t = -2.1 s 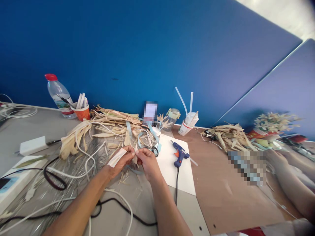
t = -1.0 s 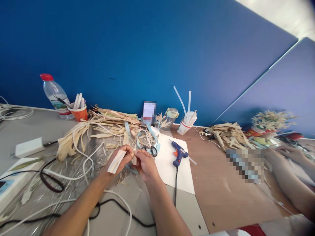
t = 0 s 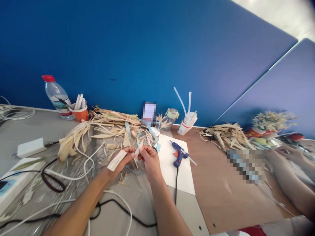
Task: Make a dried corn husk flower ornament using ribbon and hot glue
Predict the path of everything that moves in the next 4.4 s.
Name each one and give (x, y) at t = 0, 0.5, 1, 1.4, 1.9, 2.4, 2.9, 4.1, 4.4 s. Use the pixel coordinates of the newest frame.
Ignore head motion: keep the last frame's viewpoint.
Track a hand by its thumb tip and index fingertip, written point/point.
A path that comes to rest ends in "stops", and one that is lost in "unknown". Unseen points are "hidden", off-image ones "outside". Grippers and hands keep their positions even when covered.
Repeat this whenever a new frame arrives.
small corn husk petal: (138, 151) (145, 149) (142, 149) (140, 152) (140, 151) (135, 142) (129, 139) (134, 143) (135, 143)
flat corn husk strip: (117, 160) (115, 159) (80, 161) stops
left hand: (135, 153)/(135, 156) (130, 151)/(134, 149) (135, 154)/(139, 149) (136, 158)/(138, 158) (137, 158)/(137, 157) (134, 152)/(133, 150) (129, 147)/(128, 145) (134, 150)/(133, 149) (134, 151)/(134, 150)
right hand: (140, 148)/(140, 151) (146, 146)/(147, 150) (144, 146)/(145, 151) (141, 148)/(142, 153) (141, 148)/(142, 154) (146, 146)/(144, 147) (137, 154)/(133, 152) (142, 148)/(142, 147) (141, 150)/(140, 145)

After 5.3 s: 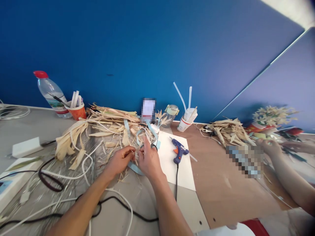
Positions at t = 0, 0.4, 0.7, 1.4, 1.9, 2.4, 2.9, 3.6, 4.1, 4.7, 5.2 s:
small corn husk petal: (136, 155) (137, 156) (136, 153) (137, 153) (138, 151) (138, 151) (138, 146) (141, 145) stops
right hand: (141, 151)/(142, 137) (142, 151)/(145, 136) (146, 145)/(154, 134) (140, 148)/(138, 149) (142, 147)/(140, 149) (141, 147)/(139, 149) (141, 146)/(141, 145) (140, 147)/(140, 151) stops

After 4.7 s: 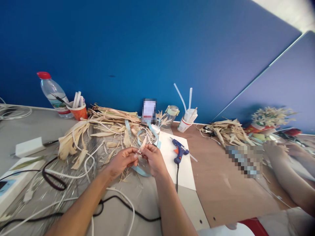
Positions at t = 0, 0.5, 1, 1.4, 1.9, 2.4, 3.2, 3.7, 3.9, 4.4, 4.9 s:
small corn husk petal: (142, 147) (142, 146) (141, 146) (141, 145) (142, 144) (141, 145) (130, 139) (123, 137) stops
blue hot glue gun: (180, 150) (180, 150) (180, 150) (180, 150) (180, 150) (180, 150) (180, 150) (180, 150) (180, 150) (180, 149) (190, 144)
left hand: (139, 155)/(140, 156) (141, 155)/(141, 156) (140, 154)/(139, 157) (140, 152)/(140, 156) (140, 152)/(140, 156) (140, 152)/(139, 157) (131, 144)/(131, 150) (126, 142)/(125, 145) (126, 141)/(125, 145) (127, 142)/(127, 145) (128, 143)/(128, 146)
right hand: (141, 148)/(142, 153) (142, 150)/(141, 153) (141, 148)/(140, 152) (141, 148)/(140, 151) (141, 148)/(140, 151) (140, 149)/(139, 151) (148, 141)/(147, 146) (164, 140)/(162, 141) (171, 141)/(168, 143) (176, 151)/(180, 155) (187, 146)/(187, 149)

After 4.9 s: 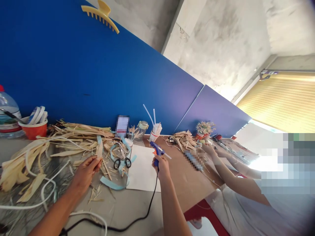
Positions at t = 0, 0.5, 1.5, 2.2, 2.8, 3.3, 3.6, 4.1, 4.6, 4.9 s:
blue hot glue gun: (157, 152) (142, 147) (126, 158) stops
right hand: (155, 154)/(156, 157) (143, 150)/(136, 151) (121, 166)/(117, 168) (121, 164)/(118, 168) (121, 164)/(118, 169) (119, 167)/(116, 171) (119, 167)/(116, 172) (118, 167)/(116, 173) (119, 166)/(118, 173) (119, 166)/(119, 173)

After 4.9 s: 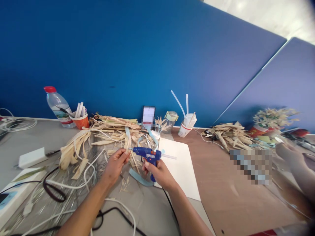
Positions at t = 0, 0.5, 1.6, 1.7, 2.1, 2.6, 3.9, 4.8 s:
small corn husk petal: (128, 144) (128, 144) (128, 144) (128, 144) (129, 145) (130, 145) (133, 148) (137, 153)
blue hot glue gun: (150, 156) (149, 156) (153, 154) (153, 154) (154, 153) (168, 154) (177, 167) (177, 167)
left hand: (131, 151)/(130, 155) (131, 151)/(130, 155) (131, 151)/(130, 156) (131, 151)/(130, 156) (131, 152)/(130, 156) (131, 153)/(131, 156) (133, 155)/(133, 159) (137, 158)/(134, 165)
right hand: (144, 162)/(145, 170) (144, 163)/(144, 170) (147, 161)/(145, 166) (148, 160)/(144, 164) (155, 152)/(148, 160) (170, 148)/(163, 155) (152, 158)/(149, 158) (137, 159)/(137, 159)

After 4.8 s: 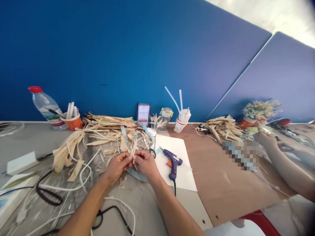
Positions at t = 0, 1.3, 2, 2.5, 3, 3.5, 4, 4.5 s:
right hand: (134, 157)/(133, 157) (134, 157)/(133, 158) (133, 158)/(133, 160) (133, 156)/(134, 159) (133, 155)/(134, 157) (133, 156)/(134, 155) (133, 156)/(135, 155) (142, 148)/(139, 150)

